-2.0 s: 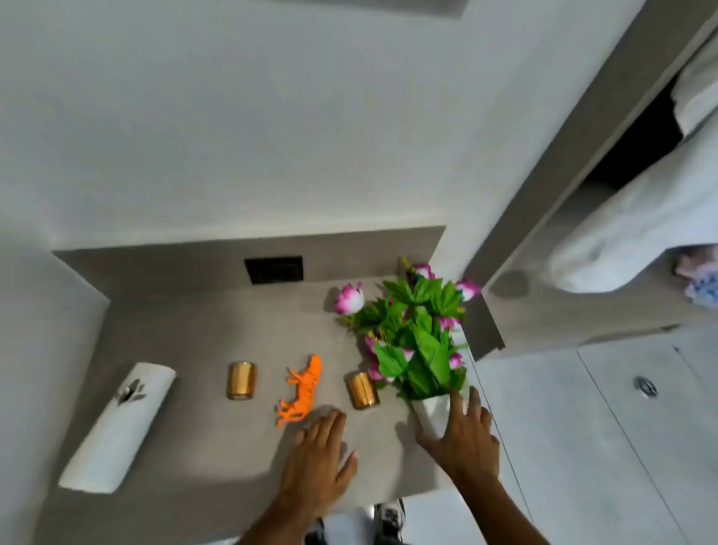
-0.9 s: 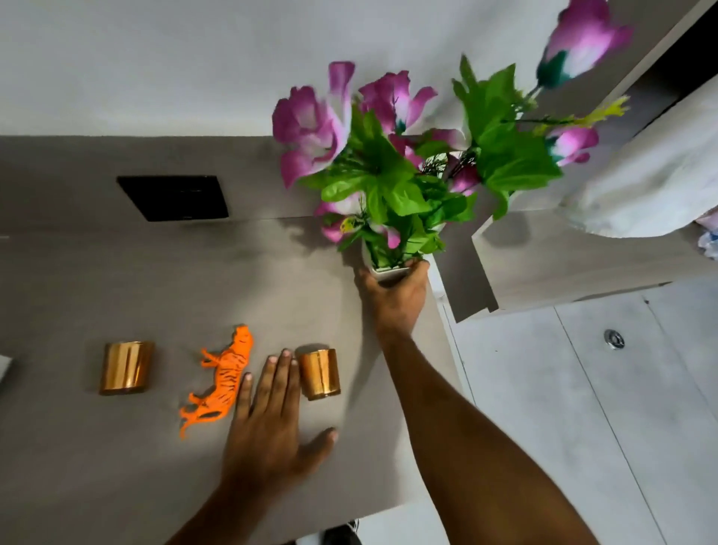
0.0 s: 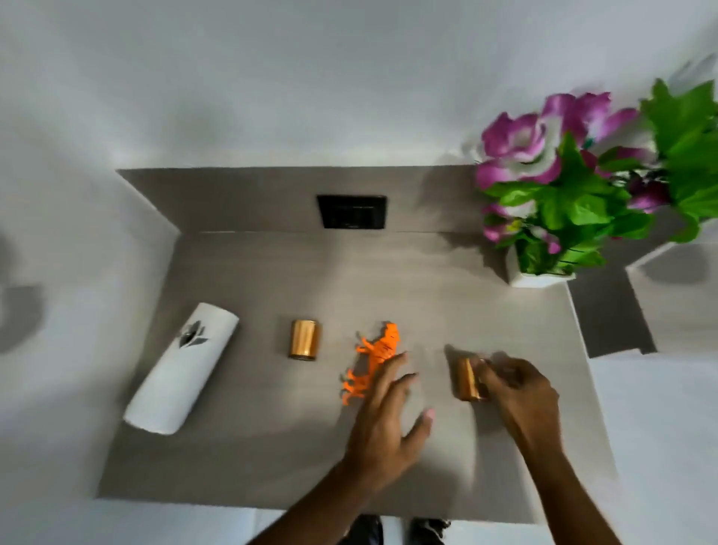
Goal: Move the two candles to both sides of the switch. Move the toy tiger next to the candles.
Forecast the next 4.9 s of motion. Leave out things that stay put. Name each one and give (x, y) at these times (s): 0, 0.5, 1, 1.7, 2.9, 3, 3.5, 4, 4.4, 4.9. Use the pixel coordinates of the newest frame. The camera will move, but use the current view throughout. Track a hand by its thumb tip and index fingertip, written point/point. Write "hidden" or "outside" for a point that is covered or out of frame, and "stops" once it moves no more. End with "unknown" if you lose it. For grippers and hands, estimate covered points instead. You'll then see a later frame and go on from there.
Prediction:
gold candle: (304, 338) (315, 320) (311, 243) stops
gold candle: (471, 379) (428, 311) (405, 248) stops
orange toy tiger: (374, 362) (374, 362) (374, 362) (374, 362) (435, 310) (444, 298) (453, 268) stops
white cylinder with lotus emblem: (182, 369) (182, 369) (182, 369) (182, 369) (182, 369) (182, 369) (182, 369) (182, 369) (182, 369) (200, 361)
left hand: (428, 405)/(414, 372) (333, 332)/(319, 317) (325, 260)/(304, 235) (350, 302)/(333, 274) (361, 309)/(354, 288) (362, 308)/(354, 287) (361, 308)/(353, 284) (360, 309)/(352, 285) (283, 336)/(274, 313) (217, 369)/(188, 342)
right hand: (478, 363)/(489, 369) (404, 330)/(423, 302) (382, 257)/(409, 238) (374, 367)/(404, 346) (420, 306)/(439, 314) (438, 284)/(443, 304) (447, 249)/(449, 270) (438, 304)/(443, 305) (322, 316)/(342, 285) (311, 313)/(338, 285)

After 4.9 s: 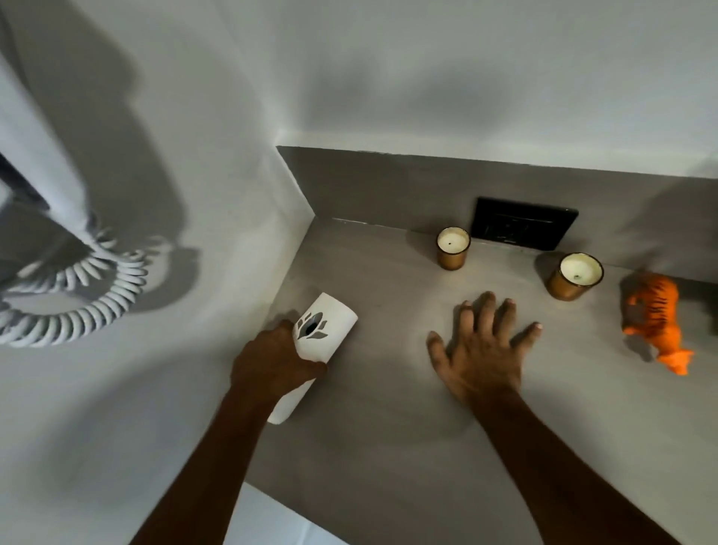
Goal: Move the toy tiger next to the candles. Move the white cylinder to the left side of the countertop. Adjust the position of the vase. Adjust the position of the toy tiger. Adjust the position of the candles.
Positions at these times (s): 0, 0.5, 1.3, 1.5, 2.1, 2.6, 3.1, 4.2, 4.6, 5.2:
orange toy tiger: (661, 321) (661, 321) (661, 321) (661, 321) (661, 321) (661, 321) (661, 321) (682, 313) (707, 328) (707, 328)
white cylinder with lotus emblem: (309, 351) (318, 303) (302, 221) (306, 230) stops
left hand: (326, 369)/(303, 330) (340, 308)/(305, 284) (343, 216)/(285, 214) (355, 259)/(295, 256) (576, 441)/(559, 422) outside outside (576, 373)/(556, 314) (580, 373)/(556, 316) (471, 272)/(428, 241)
right hand: (435, 333)/(470, 305) (372, 328)/(390, 282) (373, 329)/(392, 284) (374, 328)/(392, 282) (682, 459)/(680, 452) outside outside (667, 315)/(689, 310) (700, 345)/outside (545, 288)/(591, 281)

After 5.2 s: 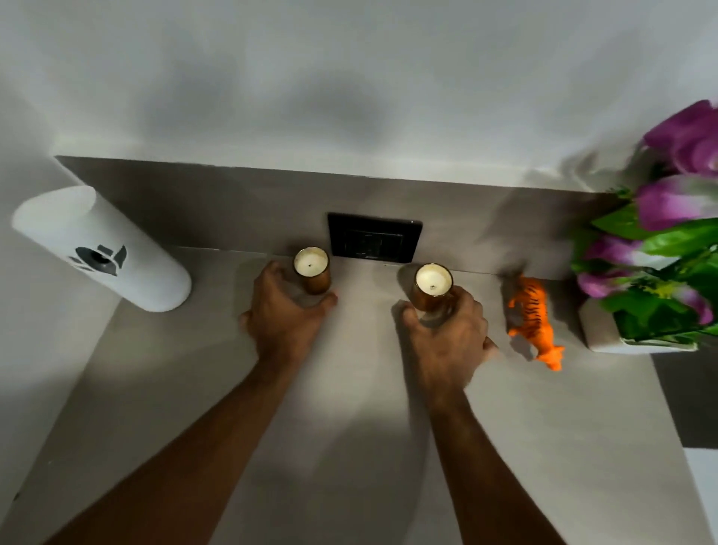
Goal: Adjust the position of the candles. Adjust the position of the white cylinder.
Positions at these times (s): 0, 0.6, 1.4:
gold candle: (432, 288) (430, 276) (425, 275)
left hand: (335, 294)/(286, 265) (329, 280)/(302, 260) (196, 305)/(114, 306)
right hand: (406, 302)/(445, 289) (407, 286)/(440, 277) (285, 365)/(302, 351)

